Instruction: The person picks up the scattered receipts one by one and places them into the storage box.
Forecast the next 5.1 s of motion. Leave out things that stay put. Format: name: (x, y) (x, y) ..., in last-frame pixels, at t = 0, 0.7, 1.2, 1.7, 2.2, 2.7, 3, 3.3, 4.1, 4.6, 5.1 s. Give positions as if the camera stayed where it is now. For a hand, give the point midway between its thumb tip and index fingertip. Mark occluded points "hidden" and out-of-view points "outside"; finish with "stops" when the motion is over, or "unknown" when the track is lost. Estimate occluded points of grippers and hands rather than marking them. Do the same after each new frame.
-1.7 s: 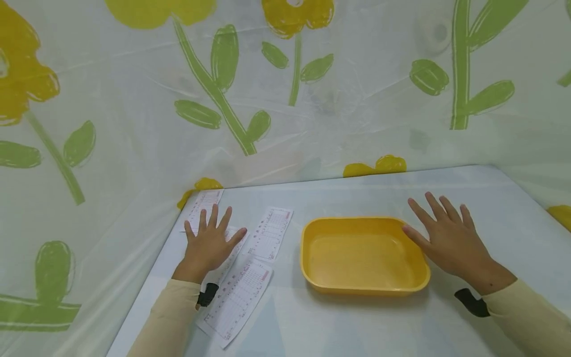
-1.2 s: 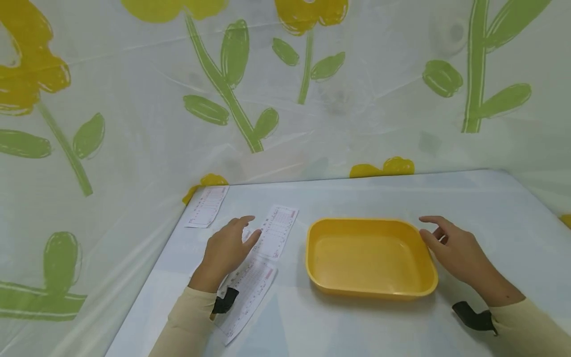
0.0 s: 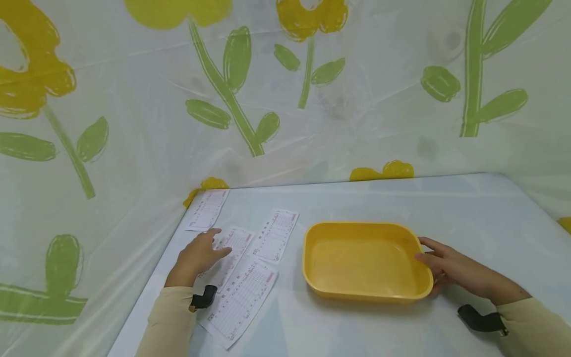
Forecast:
left hand: (222, 243) (219, 251) (219, 250) (219, 250) (220, 249) (217, 247) (216, 246) (215, 243) (213, 234) (211, 230) (211, 224)
right hand: (417, 247) (410, 257) stops

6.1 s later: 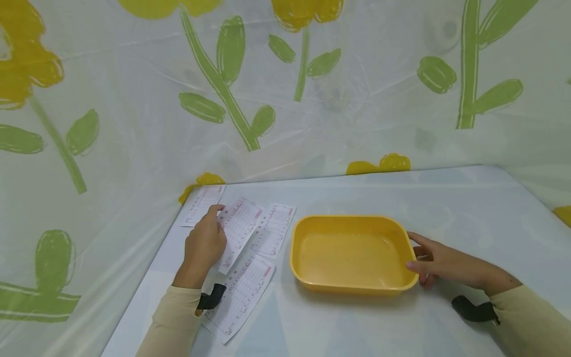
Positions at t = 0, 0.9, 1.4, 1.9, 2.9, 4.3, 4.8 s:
white paper receipt with red print: (237, 231) (250, 228) (256, 229) (266, 235) (287, 247) (309, 261) (319, 262)
left hand: (218, 215) (233, 214) (238, 215) (250, 219) (275, 233) (300, 246) (311, 245)

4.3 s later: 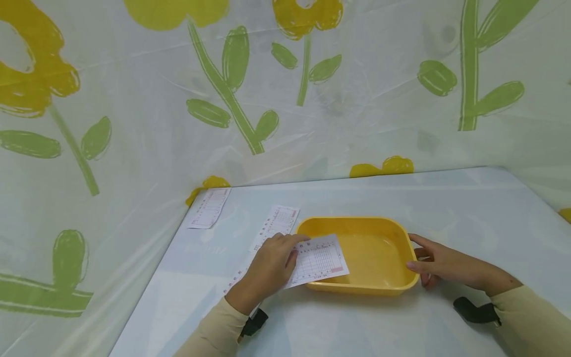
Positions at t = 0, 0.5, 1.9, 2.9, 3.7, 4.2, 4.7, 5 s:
white paper receipt with red print: (311, 261) (321, 263) (346, 262) (348, 264) stops
left hand: (302, 247) (312, 246) (342, 243) (344, 247) (345, 247) (344, 250) stops

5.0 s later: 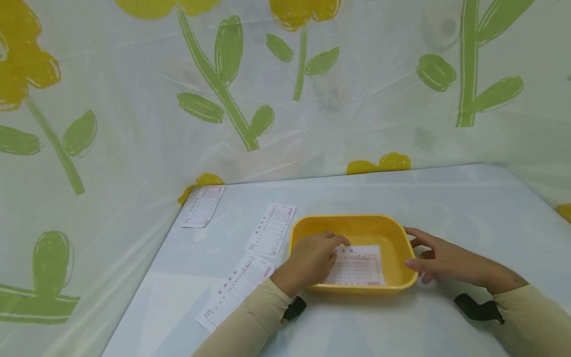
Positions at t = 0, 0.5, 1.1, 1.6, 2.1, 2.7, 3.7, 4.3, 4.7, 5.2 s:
left hand: (342, 252) (342, 250) (339, 252) (339, 255) (340, 253) (342, 241) (286, 209) (273, 221) stops
right hand: (402, 244) (383, 238) stops

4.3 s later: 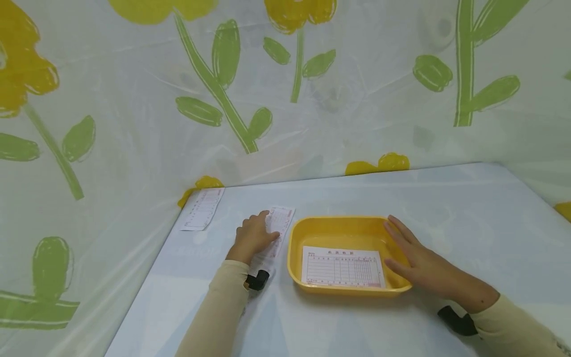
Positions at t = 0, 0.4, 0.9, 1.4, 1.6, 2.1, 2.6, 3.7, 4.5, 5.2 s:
white paper receipt with red print: (276, 229) (276, 229) (277, 229) (280, 228) (280, 227) (279, 228) (278, 226) (288, 203) (319, 218) (337, 229)
left hand: (272, 223) (272, 224) (272, 224) (273, 223) (274, 222) (265, 216) (264, 209) (269, 190) (303, 203) (321, 217)

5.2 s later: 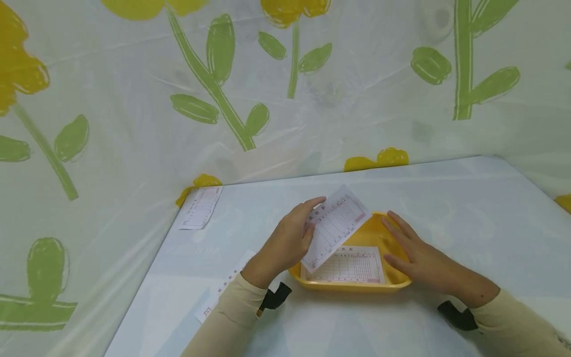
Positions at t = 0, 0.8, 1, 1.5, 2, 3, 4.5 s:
white paper receipt with red print: (333, 226) (338, 241) (339, 245) (341, 252) (341, 258) stops
left hand: (319, 214) (327, 222) (330, 226) (333, 235) (334, 241) (334, 246) (332, 252)

